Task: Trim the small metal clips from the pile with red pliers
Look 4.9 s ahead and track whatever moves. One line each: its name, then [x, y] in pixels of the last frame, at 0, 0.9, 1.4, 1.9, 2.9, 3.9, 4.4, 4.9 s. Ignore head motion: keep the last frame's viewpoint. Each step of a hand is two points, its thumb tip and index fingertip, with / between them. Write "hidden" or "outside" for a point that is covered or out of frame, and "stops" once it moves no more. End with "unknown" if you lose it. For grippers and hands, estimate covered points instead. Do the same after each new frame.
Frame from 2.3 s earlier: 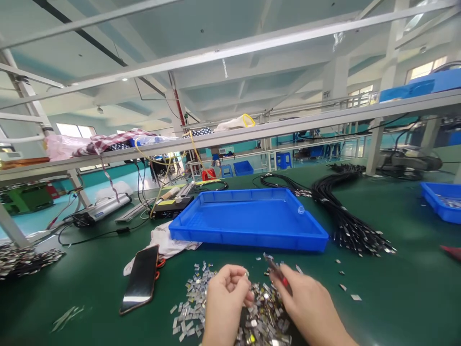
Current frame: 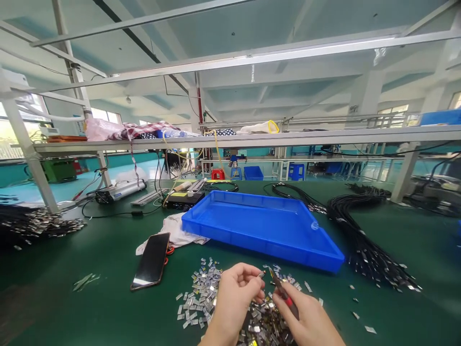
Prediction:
right hand: [275, 291]/[277, 306] [272, 293]/[272, 306] [271, 297]/[273, 312] [269, 297]/[269, 312] [267, 295]/[272, 316] [270, 296]/[271, 312] [269, 297]/[277, 321] [269, 299]/[277, 322]

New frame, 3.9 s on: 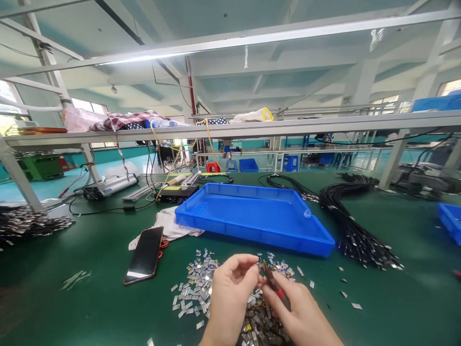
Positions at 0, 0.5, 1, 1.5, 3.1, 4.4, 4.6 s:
right hand: [263, 283]/[264, 298] [263, 284]/[270, 306] [263, 286]/[270, 307] [264, 283]/[265, 302] [260, 288]/[270, 311] [263, 281]/[264, 296] [262, 283]/[262, 295]

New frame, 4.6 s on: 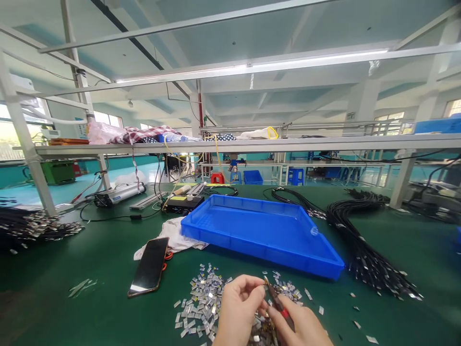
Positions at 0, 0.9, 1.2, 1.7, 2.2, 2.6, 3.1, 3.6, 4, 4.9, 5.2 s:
red-handled pliers: [279, 305] [280, 307] [276, 301] [271, 296] [275, 299] [288, 301] [279, 309] [276, 322] [275, 322] [274, 318] [278, 307]
small metal clip: [265, 285] [262, 282] [260, 283] [257, 283] [261, 281] [277, 272] [266, 281] [263, 296] [262, 294] [261, 290] [264, 281]
left hand: [269, 284]/[267, 285] [263, 281]/[262, 282] [260, 284]/[259, 285] [257, 283]/[258, 284] [262, 281]/[264, 279] [257, 277]/[260, 274] [265, 278]/[269, 278] [267, 287]/[266, 294] [268, 287]/[266, 298] [265, 282]/[264, 289] [264, 276]/[265, 282]
right hand: [268, 302]/[268, 316] [276, 307]/[276, 316] [295, 314]/[284, 313] [292, 308]/[282, 313] [286, 305]/[279, 308] [287, 305]/[291, 336] [278, 318]/outside [274, 339]/outside outside [278, 323]/[277, 339] [282, 311]/[279, 324]

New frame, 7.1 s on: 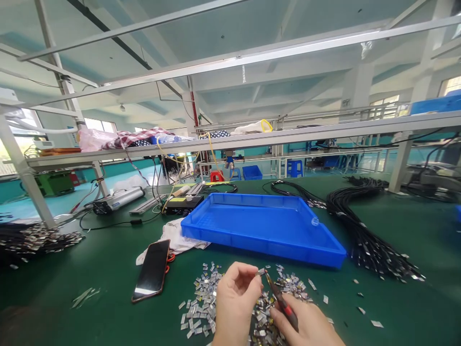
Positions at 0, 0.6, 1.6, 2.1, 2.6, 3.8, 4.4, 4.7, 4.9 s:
small metal clip: [261, 272] [265, 279] [269, 282] [270, 285] [268, 283] stops
left hand: [263, 275]/[258, 274] [268, 282]/[262, 279] [270, 286]/[269, 285] [270, 287]/[272, 288] [270, 286]/[270, 288] [272, 284]/[272, 281] stops
right hand: [272, 305]/[276, 320] [267, 304]/[283, 338] [273, 297]/[284, 322] [274, 297]/[279, 318] [274, 302]/[280, 324] [274, 300]/[283, 324] [275, 303]/[280, 323] stops

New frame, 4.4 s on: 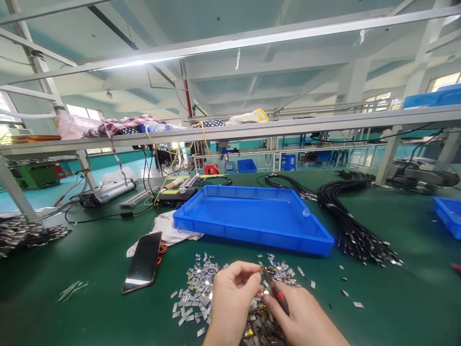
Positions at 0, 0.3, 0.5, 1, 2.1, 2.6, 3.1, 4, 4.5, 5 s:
red-handled pliers: [275, 288] [275, 288] [275, 288] [275, 287] [275, 287] [274, 286] [278, 284] [296, 254] [293, 253] [290, 254]
left hand: [263, 273]/[263, 270] [262, 272]/[263, 270] [262, 273]/[263, 271] [262, 272]/[263, 270] [262, 273]/[263, 272] [262, 271]/[262, 270] [254, 266]/[253, 261] [258, 291]/[266, 300] [281, 325]/[290, 334] [269, 298]/[274, 308]
right hand: [265, 291]/[269, 309] [265, 291]/[270, 309] [266, 293]/[269, 307] [266, 292]/[271, 309] [264, 285]/[271, 308] [259, 284]/[271, 312] [264, 285]/[274, 306] [285, 256]/[288, 267] [287, 260]/[286, 268] [285, 260]/[284, 269]

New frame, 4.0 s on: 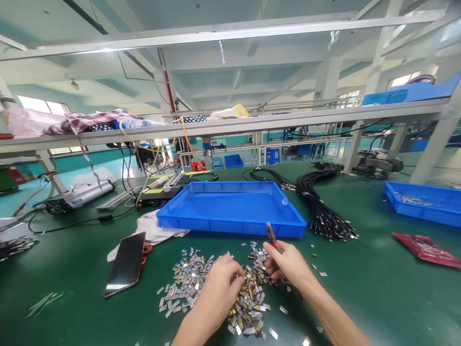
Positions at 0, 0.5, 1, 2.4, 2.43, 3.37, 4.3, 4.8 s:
red-handled pliers: [273, 239] [270, 239] [269, 240] [266, 243] [265, 244] [257, 256] hidden hidden
small metal clip: hidden hidden hidden [247, 258] [244, 256] [233, 248] stops
left hand: [240, 276]/[246, 283] [260, 302]/[268, 308] [249, 280]/[254, 288] [251, 261]/[248, 257] [249, 259]/[246, 255] [234, 252]/[231, 250] stops
right hand: [264, 242]/[267, 252] [265, 246]/[265, 252] [264, 246]/[264, 254] [261, 247]/[262, 258] [260, 248]/[262, 260] [252, 260]/[254, 266] unknown

